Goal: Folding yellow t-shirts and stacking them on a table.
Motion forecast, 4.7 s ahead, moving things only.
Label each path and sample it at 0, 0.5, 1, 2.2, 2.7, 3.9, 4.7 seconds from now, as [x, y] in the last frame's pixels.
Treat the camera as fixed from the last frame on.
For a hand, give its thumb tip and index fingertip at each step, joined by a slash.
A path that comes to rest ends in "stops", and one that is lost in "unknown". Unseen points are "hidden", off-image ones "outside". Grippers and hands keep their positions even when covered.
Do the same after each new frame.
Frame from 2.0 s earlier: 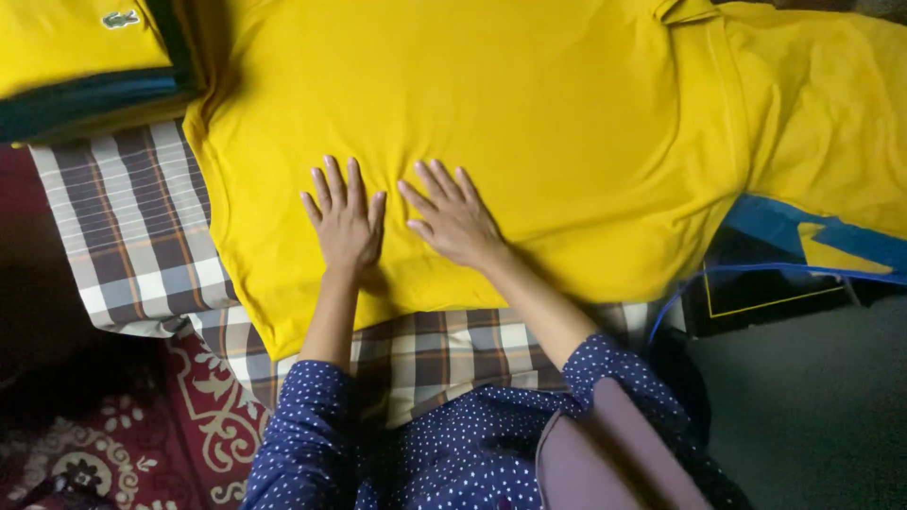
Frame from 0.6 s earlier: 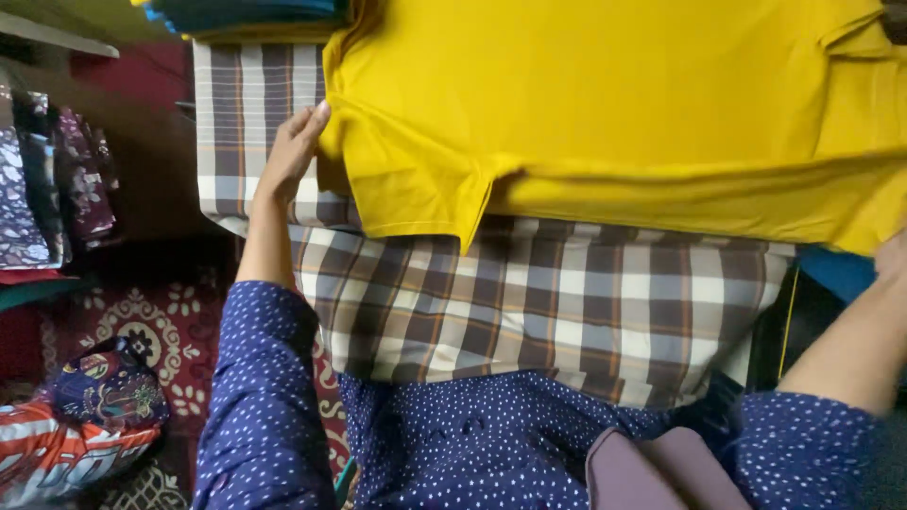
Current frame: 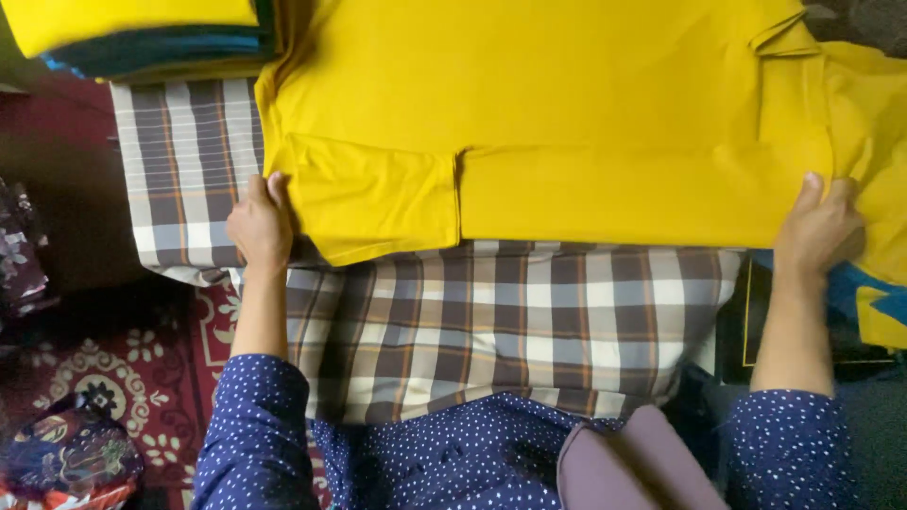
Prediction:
yellow t-shirt: [539, 99] [544, 97] [524, 114] [529, 108] [542, 111] stops
left hand: [282, 177]/[266, 193] [282, 174]/[276, 195] [521, 224]/[512, 180] [306, 156]/[283, 141] [426, 185]/[408, 143] [417, 159]/[394, 131] [590, 206]/[587, 161]
right hand: [810, 170]/[823, 195] [811, 152]/[828, 176] [549, 206]/[561, 162] [439, 178]/[429, 151] [431, 203]/[427, 163] [720, 158]/[745, 131] [604, 170]/[626, 132]

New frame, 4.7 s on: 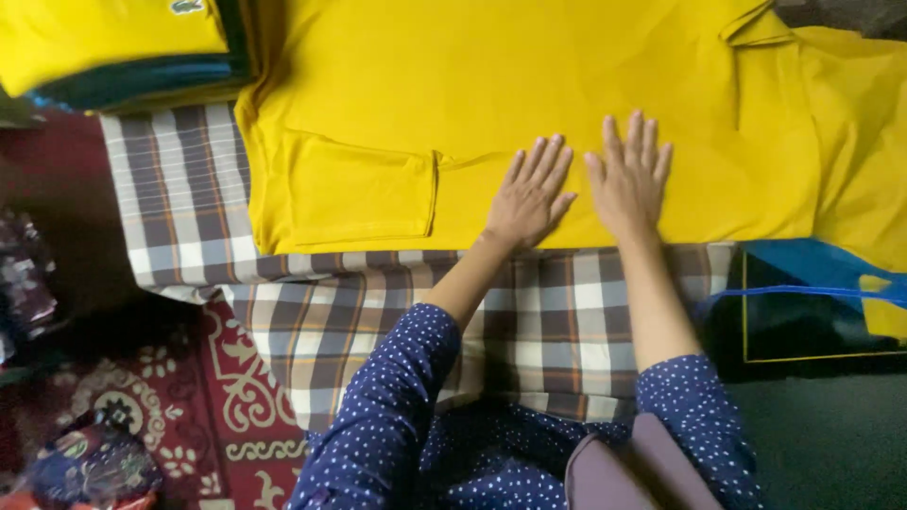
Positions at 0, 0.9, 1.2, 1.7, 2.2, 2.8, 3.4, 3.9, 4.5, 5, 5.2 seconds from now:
yellow t-shirt: [524, 106] [524, 106] [524, 106] [524, 106] [524, 106] [552, 101] [531, 121] [541, 128] stops
left hand: [575, 200]/[570, 154] [466, 181]/[432, 142] [520, 168]/[507, 119] outside outside outside [452, 52]/[451, 45] [504, 123]/[497, 108] [558, 75]/[557, 37] [560, 76]/[552, 35] [474, 84]/[467, 48]
right hand: [587, 162]/[608, 123] [580, 164]/[601, 122] [570, 154]/[583, 107] outside outside outside [816, 42]/[810, 16] [874, 75]/[848, 62] [690, 27]/outside [697, 65]/[733, 25] [566, 79]/[585, 32]

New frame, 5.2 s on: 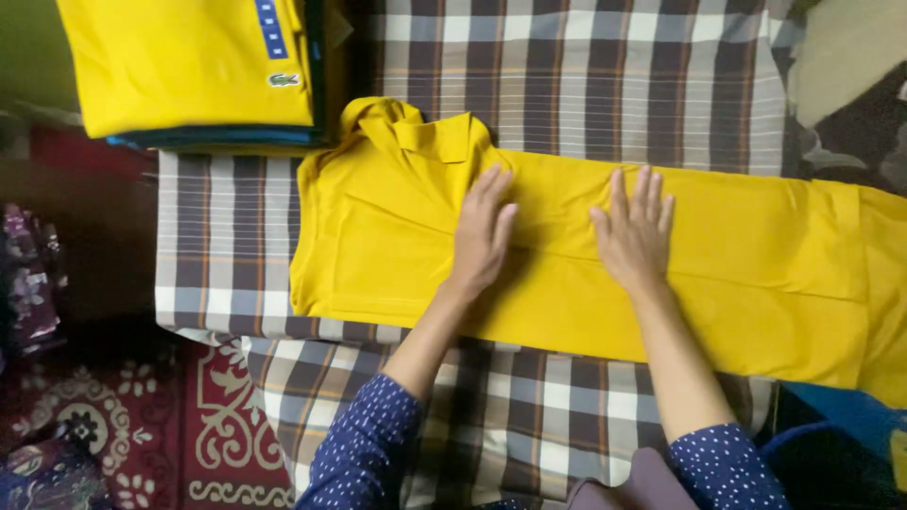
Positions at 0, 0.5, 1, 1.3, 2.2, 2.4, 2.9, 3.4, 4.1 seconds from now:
yellow t-shirt: [567, 255] [549, 248] [549, 259] [545, 268] [557, 265] [548, 256] [557, 257] [554, 261] [548, 255]
left hand: [507, 207]/[506, 174] [295, 152]/[361, 169] [333, 173]/[325, 165] [303, 260]/[257, 250] [308, 255]/[293, 256] [305, 185]/[337, 194] [347, 148]/[346, 165] [352, 162]/[331, 143] [380, 172]/[359, 142]
right hand: [595, 211]/[618, 172] [390, 266]/[389, 241] [617, 242]/[634, 203] [795, 303]/[841, 290] unknown

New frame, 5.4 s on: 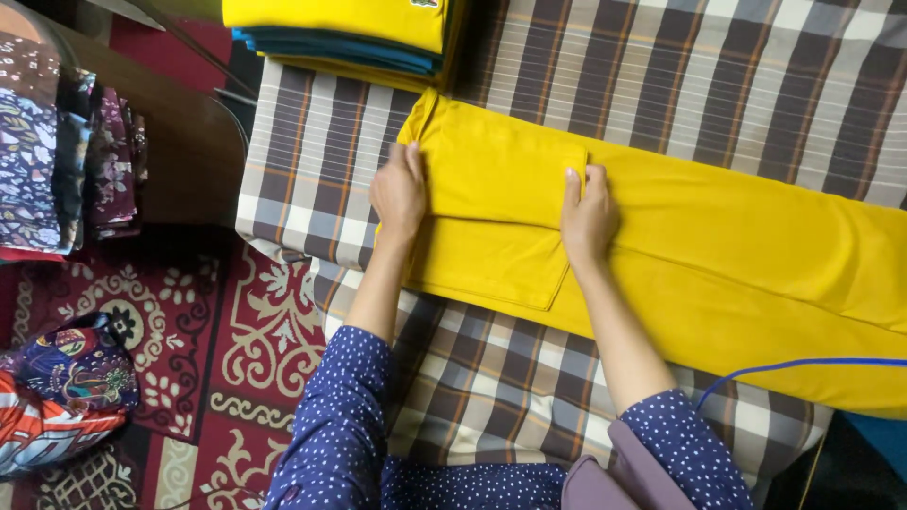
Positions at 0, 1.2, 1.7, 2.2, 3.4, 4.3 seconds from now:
yellow t-shirt: [638, 255] [672, 273] stops
left hand: [424, 146]/[418, 158] [483, 135]/[457, 98] [735, 251]/[735, 202] [728, 249]/[737, 204] [467, 130]/[438, 97] [747, 270]/[738, 205]
right hand: [571, 171]/[579, 177] [777, 230]/[823, 204] outside [830, 233]/[868, 200] [837, 257]/[884, 238] [829, 261]/[878, 241]

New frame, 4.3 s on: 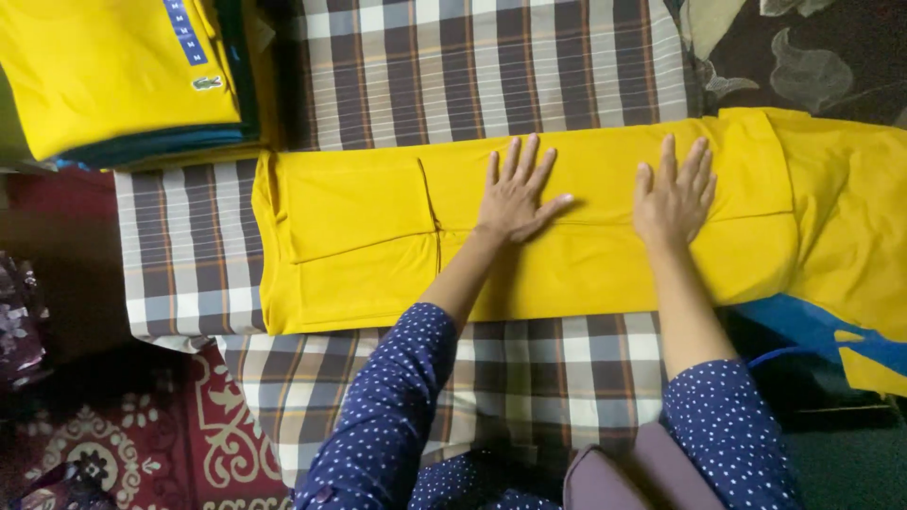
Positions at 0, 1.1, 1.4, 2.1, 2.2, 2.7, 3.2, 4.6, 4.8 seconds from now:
left hand: [573, 200]/[551, 150] [575, 281]/[568, 238] [579, 266]/[578, 225] [375, 183]/[332, 162] [440, 208]/[411, 173] [364, 220]/[325, 198] [477, 220]/[456, 183] [594, 224]/[585, 178] [598, 225]/[588, 180]
right hand: [643, 168]/[671, 137] [643, 166]/[671, 136] [639, 165]/[665, 135] [641, 163]/[668, 133] [642, 163]/[669, 132] [648, 161]/[677, 133] [523, 173]/[535, 135] [712, 112]/[737, 109] [692, 112]/[721, 95]

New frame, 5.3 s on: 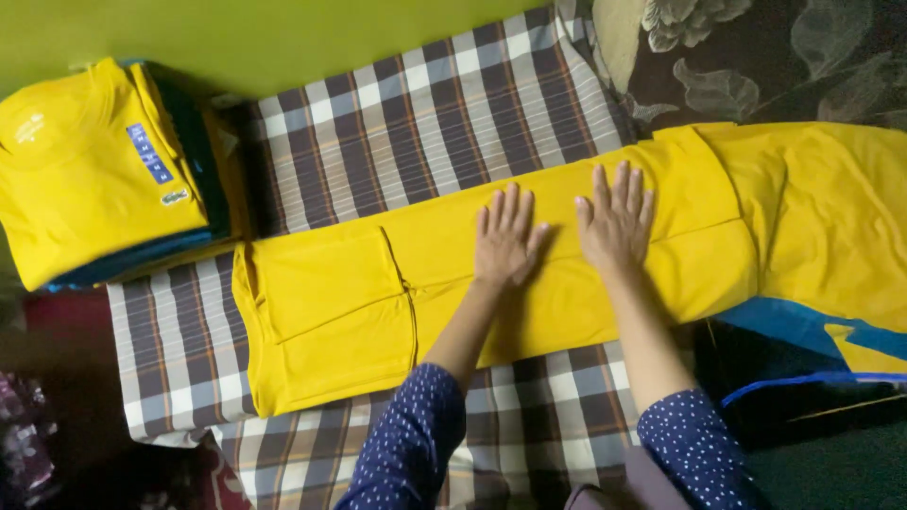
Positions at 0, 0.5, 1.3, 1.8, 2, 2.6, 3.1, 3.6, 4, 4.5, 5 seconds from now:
yellow t-shirt: [496, 273] [496, 273] [496, 273] [496, 273] [496, 273] [496, 273] [502, 271] [463, 282] stops
left hand: [548, 232]/[532, 197] [414, 240]/[395, 213] [540, 231]/[509, 193] [321, 309]/[288, 291] [337, 312]/[296, 295] [603, 282]/[586, 238] [645, 253]/[644, 219] [640, 274]/[635, 242] [665, 294]/[645, 279] [627, 294]/[619, 289] [615, 193]/[622, 169]
right hand: [580, 201]/[599, 169] [577, 201]/[596, 169] [577, 202]/[597, 169] [584, 207]/[602, 176] [583, 206]/[601, 175] [607, 228]/[619, 196] [695, 214]/[731, 210] [587, 243]/[580, 211] [581, 260]/[572, 229] [605, 253]/[607, 218] [649, 272]/[671, 259]

